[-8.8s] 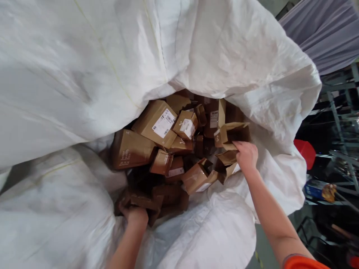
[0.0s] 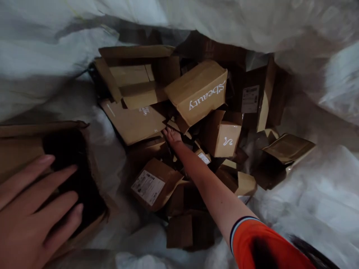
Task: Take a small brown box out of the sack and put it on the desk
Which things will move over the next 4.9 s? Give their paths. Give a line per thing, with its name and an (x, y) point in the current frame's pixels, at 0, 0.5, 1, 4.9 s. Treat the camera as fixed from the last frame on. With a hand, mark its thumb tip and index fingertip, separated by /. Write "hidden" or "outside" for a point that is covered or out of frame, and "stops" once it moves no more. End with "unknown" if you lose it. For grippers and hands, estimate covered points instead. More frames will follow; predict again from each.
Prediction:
open worn cardboard box: hidden (21, 176) outside hidden
flat cardboard box with white label: hidden (166, 147) (229, 120) hidden
brown box with white print: (134, 121) (148, 125) stops
right hand: (168, 135)/(162, 131) (187, 159)/(182, 133) (266, 135)/(263, 122) (180, 126)/(185, 121)

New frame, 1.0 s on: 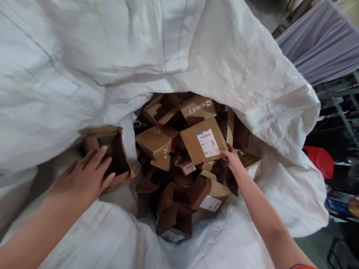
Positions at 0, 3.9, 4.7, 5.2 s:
small brown box with shipping label: hidden (173, 164) outside hidden
left hand: (110, 171)/(110, 161) (189, 198)/(182, 185) unknown
right hand: (222, 149)/(224, 143) (177, 144)/(182, 141) unknown

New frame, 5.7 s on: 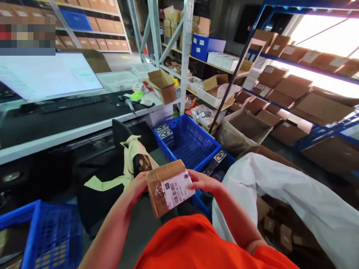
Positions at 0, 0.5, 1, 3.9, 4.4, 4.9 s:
small brown box with shipping label: (170, 188) (187, 132) (166, 118) (97, 111) (85, 98) (76, 81)
right hand: (188, 186)/(180, 175) (195, 138)/(195, 137) (172, 124)/(173, 125) (113, 106)/(114, 107) (74, 91)/(76, 92) (59, 85)/(60, 81)

